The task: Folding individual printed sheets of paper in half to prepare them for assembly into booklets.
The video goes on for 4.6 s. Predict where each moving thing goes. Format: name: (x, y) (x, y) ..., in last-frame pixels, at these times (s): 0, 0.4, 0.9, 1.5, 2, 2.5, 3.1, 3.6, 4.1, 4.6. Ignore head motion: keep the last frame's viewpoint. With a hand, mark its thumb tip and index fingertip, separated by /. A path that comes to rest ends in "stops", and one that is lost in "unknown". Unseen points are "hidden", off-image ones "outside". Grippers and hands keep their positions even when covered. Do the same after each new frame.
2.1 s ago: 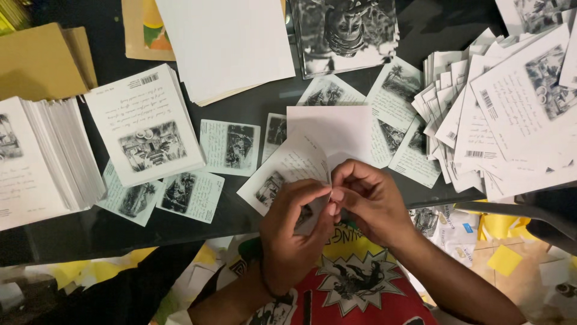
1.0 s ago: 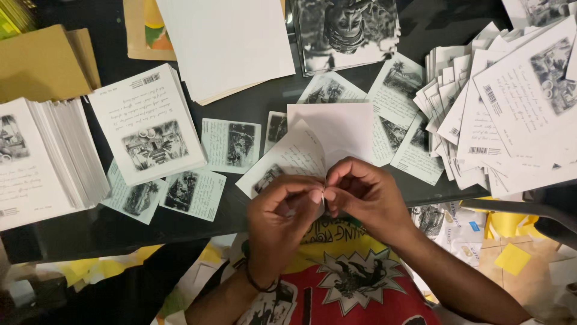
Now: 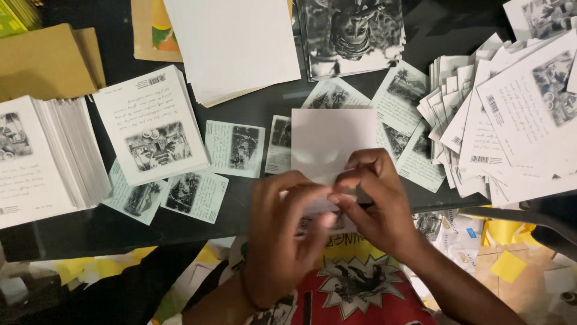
printed sheet with temple picture: (317, 209) (351, 266) (366, 277) (351, 227) (351, 217) (351, 184) (347, 166) (346, 164) stops
blank white adhesive sheet: (334, 149) (334, 149) (334, 149) (338, 151) (337, 137) (340, 105) (333, 86) (331, 86) hidden hidden
left hand: (327, 213)/(323, 188) (331, 223)/(332, 214) (323, 198)/(333, 175) (315, 226)/(302, 194) (308, 197)/(306, 182) (309, 175)/(307, 157) (308, 161)/(303, 144) (306, 155)/(300, 137) stops
right hand: (335, 196)/(339, 186) (350, 216)/(355, 214) (429, 256)/(430, 250) (376, 188)/(383, 186) (386, 180)/(398, 173) (387, 155)/(382, 142) (379, 137)/(375, 128) (377, 137)/(373, 128) (377, 134)/(373, 125) (376, 132)/(372, 124)

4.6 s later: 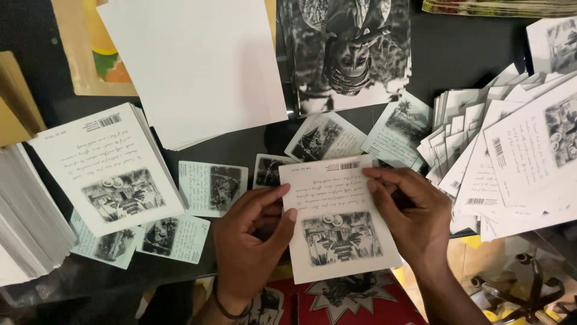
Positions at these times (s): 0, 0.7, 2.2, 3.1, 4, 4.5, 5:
printed sheet with temple picture: (339, 218) (337, 218) (309, 267) (323, 209) (318, 227) (326, 235) (300, 233)
white backing paper: hidden hidden (327, 238) outside hidden hidden hidden
left hand: (292, 212)/(286, 186) (297, 218)/(287, 177) (296, 283)/(309, 270) (299, 275)/(300, 276) (288, 279)/(296, 258) (289, 278)/(295, 260) (303, 272)/(277, 230)
right hand: (372, 183)/(367, 171) (372, 188)/(388, 141) (363, 192)/(367, 194) outside/(293, 315) (306, 193)/(311, 212) (356, 185)/(359, 203) (326, 267)/(325, 241)

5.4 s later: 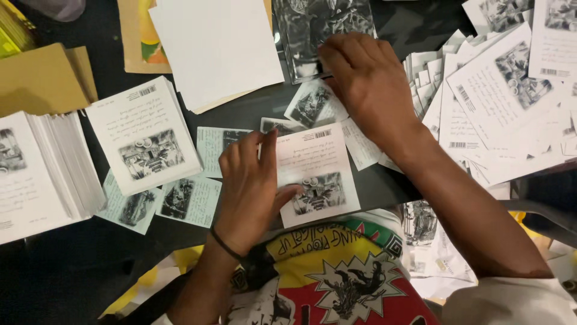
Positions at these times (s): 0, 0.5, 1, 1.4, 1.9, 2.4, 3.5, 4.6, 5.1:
printed sheet with temple picture: (314, 175) (311, 172) (314, 215) (308, 185) (285, 157) (295, 157) (294, 160) (282, 180) (366, 263)
black-and-white portrait photo: (326, 27) (329, 40) (333, 92) (334, 117) (348, 118) stops
yellow backing paper: hidden hidden hidden hidden hidden hidden hidden (328, 181) (362, 219)
left hand: (306, 190)/(275, 129) (301, 188)/(275, 141) (287, 196)/(293, 193) (276, 152)/(286, 139) (334, 165)/(327, 140) (338, 181)/(337, 170) (322, 184)/(323, 174) (347, 220)/(348, 215) (350, 223)/(353, 223)
right hand: (325, 77)/(322, 49) (332, 63)/(329, 71) (333, 129)/(326, 124) (362, 174)/(344, 164) (337, 194)/(340, 167) (338, 180)/(338, 176) (327, 182)/(329, 176) (331, 213)/(337, 198) (385, 229)/(382, 225)

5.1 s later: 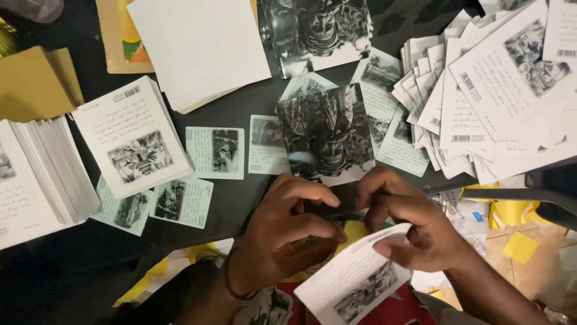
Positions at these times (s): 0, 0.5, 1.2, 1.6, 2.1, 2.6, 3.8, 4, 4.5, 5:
printed sheet with temple picture: (356, 278) (359, 216) (325, 180) (324, 152) (322, 147) (321, 144) (326, 149) (336, 159) (307, 161) (314, 161)
black-and-white portrait photo: (326, 135) (325, 125) (314, 115) (316, 98) hidden hidden hidden (348, 108) (326, 113) hidden
yellow backing paper: (353, 231) (310, 241) hidden hidden hidden hidden hidden hidden hidden (237, 261)
left hand: (337, 239)/(341, 237) (300, 174)/(306, 144) (286, 183)/(289, 173) (287, 156)/(286, 143) (285, 156)/(283, 141) (284, 151)/(282, 138) (287, 134)/(290, 118) (317, 177)/(326, 131) (312, 193)/(289, 181) (319, 226)/(317, 191)
right hand: (376, 244)/(375, 236) (373, 172)/(372, 175) (362, 165)/(358, 148) (362, 152)/(363, 140) (365, 144)/(362, 135) (363, 143)/(363, 136) (357, 144)/(367, 99) (368, 135)/(369, 119) (345, 188)/(345, 164) (299, 283)/(286, 261)

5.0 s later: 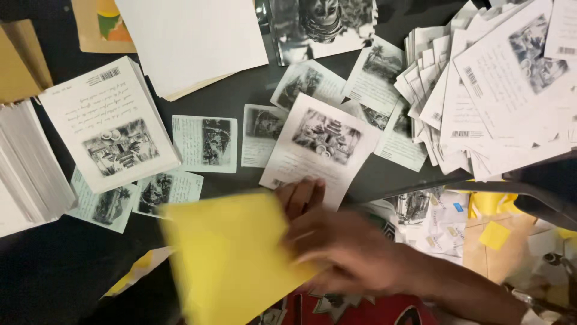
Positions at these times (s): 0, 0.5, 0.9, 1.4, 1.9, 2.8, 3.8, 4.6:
printed sheet with temple picture: (320, 153) (320, 159) (320, 175) (328, 171) (481, 88) (482, 82) stops
yellow backing paper: (236, 257) (180, 266) hidden hidden hidden hidden hidden hidden
printed sheet with temple picture: (109, 125) (109, 125) (109, 125) (109, 125) (109, 125) (113, 126) (125, 136) (316, 173)
blank white adhesive sheet: hidden hidden hidden hidden hidden (193, 86) (264, 94) (313, 118)
left hand: (322, 220)/(319, 185) (322, 220)/(333, 197) (321, 221)/(334, 195) (340, 223)/(338, 217) (236, 178)/(231, 153) (142, 171)/(145, 163) (136, 170)/(141, 182) (349, 231)/(313, 173)
right hand: (308, 282)/(293, 259) (343, 115)/(346, 134) (262, 143)/(277, 156) (360, 174)/(393, 177) (524, 89)/outside (224, 64)/(208, 61) (292, 137)/(308, 143) (337, 185)/(347, 170)

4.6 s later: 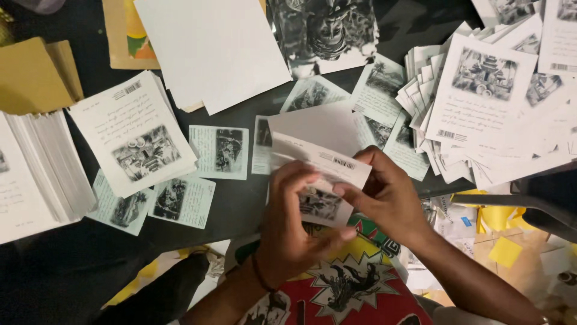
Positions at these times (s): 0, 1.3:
printed sheet with temple picture: (320, 179) (293, 157)
left hand: (350, 229)/(317, 175) (326, 195)/(329, 185)
right hand: (340, 189)/(350, 175) (331, 193)/(334, 189)

